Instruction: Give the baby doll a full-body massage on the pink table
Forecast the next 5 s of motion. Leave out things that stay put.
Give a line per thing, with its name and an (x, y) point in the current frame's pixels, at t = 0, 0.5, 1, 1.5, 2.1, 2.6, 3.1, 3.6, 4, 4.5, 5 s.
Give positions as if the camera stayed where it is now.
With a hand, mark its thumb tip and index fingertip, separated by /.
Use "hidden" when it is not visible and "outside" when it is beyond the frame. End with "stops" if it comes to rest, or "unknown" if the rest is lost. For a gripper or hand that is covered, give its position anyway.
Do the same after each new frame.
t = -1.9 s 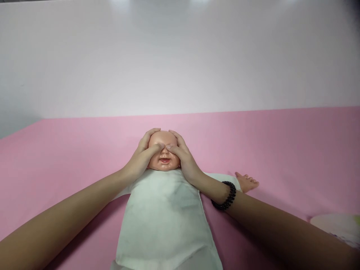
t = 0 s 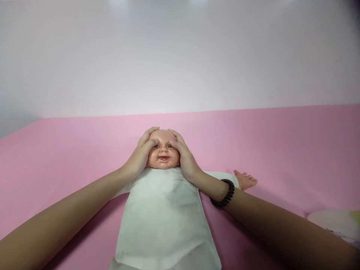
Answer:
left hand: (157, 139)/(159, 128) (159, 139)/(159, 128) (159, 140)/(159, 128) (161, 154)/(156, 129) (158, 168)/(155, 129) stops
right hand: (169, 140)/(168, 131) (168, 141)/(168, 131) (167, 141)/(167, 130) (162, 150)/(165, 127) (164, 166)/(164, 128) stops

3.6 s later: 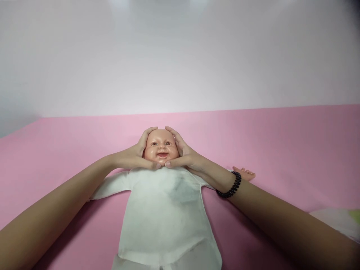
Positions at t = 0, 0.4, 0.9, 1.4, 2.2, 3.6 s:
left hand: (160, 166)/(157, 127) (160, 166)/(156, 128) (159, 165)/(156, 127) (160, 165)/(157, 128) (159, 164)/(156, 128) (111, 196)/(112, 177)
right hand: (165, 166)/(166, 127) (165, 166)/(166, 127) (166, 164)/(166, 127) (165, 164)/(166, 128) (166, 164)/(167, 127) (210, 183)/(215, 172)

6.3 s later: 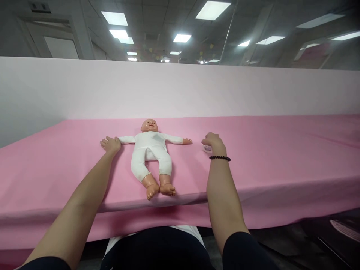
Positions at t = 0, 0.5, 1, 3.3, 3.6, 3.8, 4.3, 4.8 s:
small clear bottle with green cap: (208, 147) (172, 146) (168, 147) (201, 144) stops
left hand: (115, 136)/(108, 136) (148, 124)/(165, 132) (151, 128)/(169, 136) (152, 124)/(154, 116) (143, 120)/(154, 120) (148, 131)/(150, 139) (151, 140)/(152, 135) (148, 139)/(148, 143)
right hand: (205, 142)/(207, 136) (166, 141)/(167, 135) (162, 133)/(161, 138) unknown

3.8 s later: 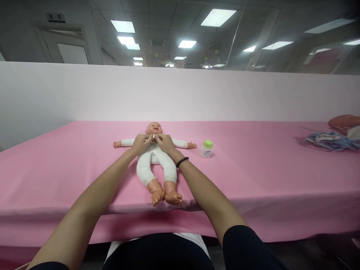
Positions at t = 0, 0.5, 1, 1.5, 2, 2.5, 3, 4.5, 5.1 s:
left hand: (153, 134)/(155, 142) (156, 143)/(157, 138) (153, 142)/(152, 145) (152, 142)/(150, 138) (152, 143)/(156, 141) (150, 142)/(148, 146) (152, 142)/(152, 138) (152, 143)/(155, 138) (153, 143)/(156, 141)
right hand: (156, 133)/(152, 137) (154, 142)/(153, 134) (156, 139)/(155, 145) (153, 142)/(157, 135) (155, 142)/(151, 140) (159, 137)/(158, 144) (154, 141)/(156, 136) (155, 143)/(152, 138) (157, 143)/(153, 143)

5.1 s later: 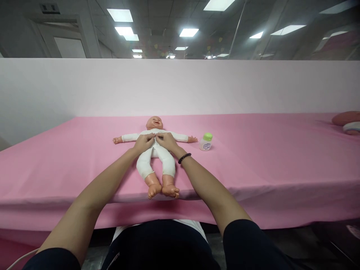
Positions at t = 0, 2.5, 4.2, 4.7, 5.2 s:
left hand: (153, 137)/(156, 136) (131, 128)/(128, 127) (143, 139)/(146, 133) (134, 129)/(129, 124) (131, 128)/(126, 124)
right hand: (157, 137)/(153, 137) (181, 124)/(181, 120) (165, 140)/(161, 136) (176, 126)/(179, 120) (181, 127)/(184, 123)

